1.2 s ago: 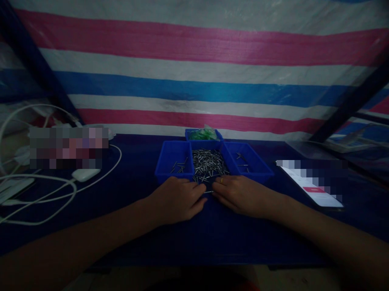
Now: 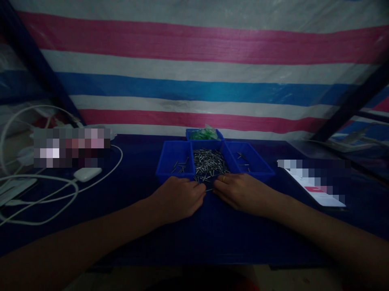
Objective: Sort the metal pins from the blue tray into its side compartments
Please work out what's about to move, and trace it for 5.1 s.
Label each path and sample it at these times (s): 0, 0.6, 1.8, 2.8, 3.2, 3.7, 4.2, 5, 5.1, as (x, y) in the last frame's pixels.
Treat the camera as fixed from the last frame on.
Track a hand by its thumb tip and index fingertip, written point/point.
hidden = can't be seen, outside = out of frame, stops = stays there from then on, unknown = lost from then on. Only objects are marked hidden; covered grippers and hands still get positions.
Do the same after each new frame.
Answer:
left hand: (203, 194)/(197, 196) (204, 194)/(198, 196) (203, 193)/(197, 196) (202, 193)/(197, 196) (202, 194)/(197, 196) (204, 193)/(199, 196) (209, 201)/(209, 198) (204, 196)/(200, 196) (204, 195)/(199, 195)

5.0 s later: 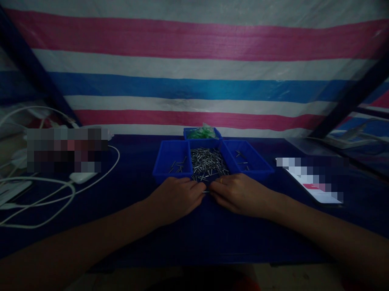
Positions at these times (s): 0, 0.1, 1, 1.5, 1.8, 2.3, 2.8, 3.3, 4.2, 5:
thin metal pin: (206, 192) (205, 192) (204, 185) (204, 183) (205, 182) hidden hidden hidden hidden hidden
left hand: (202, 196)/(198, 196) (201, 195)/(197, 195) (193, 187)/(193, 188) (195, 188)/(193, 187) (195, 190)/(192, 191) (197, 191)/(192, 192) (198, 194)/(195, 194) (198, 195)/(198, 189) stops
right hand: (216, 197)/(217, 197) (216, 195)/(217, 196) (213, 201)/(214, 198) (214, 197)/(211, 195) (213, 193)/(206, 187) (217, 177)/(215, 149) (212, 193)/(204, 186) (212, 197)/(213, 197) (213, 192)/(212, 189) (211, 208)/(212, 208)

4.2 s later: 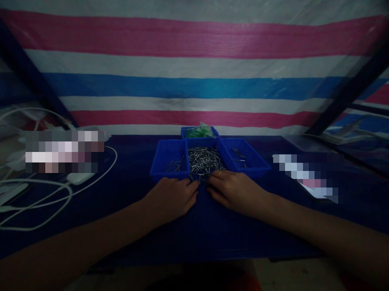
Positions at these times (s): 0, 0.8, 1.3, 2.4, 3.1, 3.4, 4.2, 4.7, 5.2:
left hand: (195, 194)/(198, 186) (195, 193)/(197, 186) (193, 193)/(192, 193) (195, 195)/(197, 195) (197, 197)/(194, 196) (196, 196)/(194, 196) (199, 197)/(195, 195) (197, 196)/(193, 195) (197, 196)/(196, 191)
right hand: (210, 190)/(210, 187) (208, 206)/(209, 205) (208, 206)/(209, 205) (208, 205)/(206, 202) (208, 205)/(207, 204) (208, 201)/(208, 200) (212, 196)/(212, 195) stops

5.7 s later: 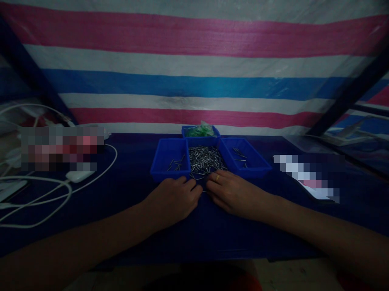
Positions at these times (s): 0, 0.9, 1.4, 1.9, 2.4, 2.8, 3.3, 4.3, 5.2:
left hand: (198, 196)/(194, 196) (202, 195)/(200, 193) (200, 196)/(196, 197) (200, 196)/(197, 198) (198, 196)/(194, 195) (196, 196)/(194, 197) (198, 198)/(194, 197) (199, 197)/(197, 196) (201, 198)/(203, 193)

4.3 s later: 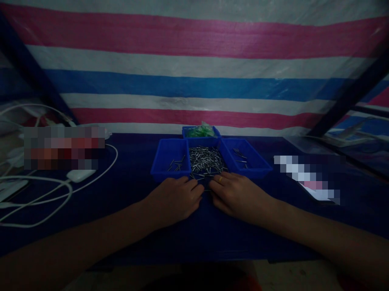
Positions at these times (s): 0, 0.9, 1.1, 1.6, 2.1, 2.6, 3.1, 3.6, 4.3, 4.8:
left hand: (199, 198)/(197, 196) (201, 198)/(204, 194) (200, 199)/(203, 195) (201, 199)/(204, 193) (202, 199)/(205, 192) (201, 199)/(202, 195) (202, 199)/(198, 199) (203, 198)/(199, 199) (202, 195)/(197, 196) (204, 194)/(200, 193)

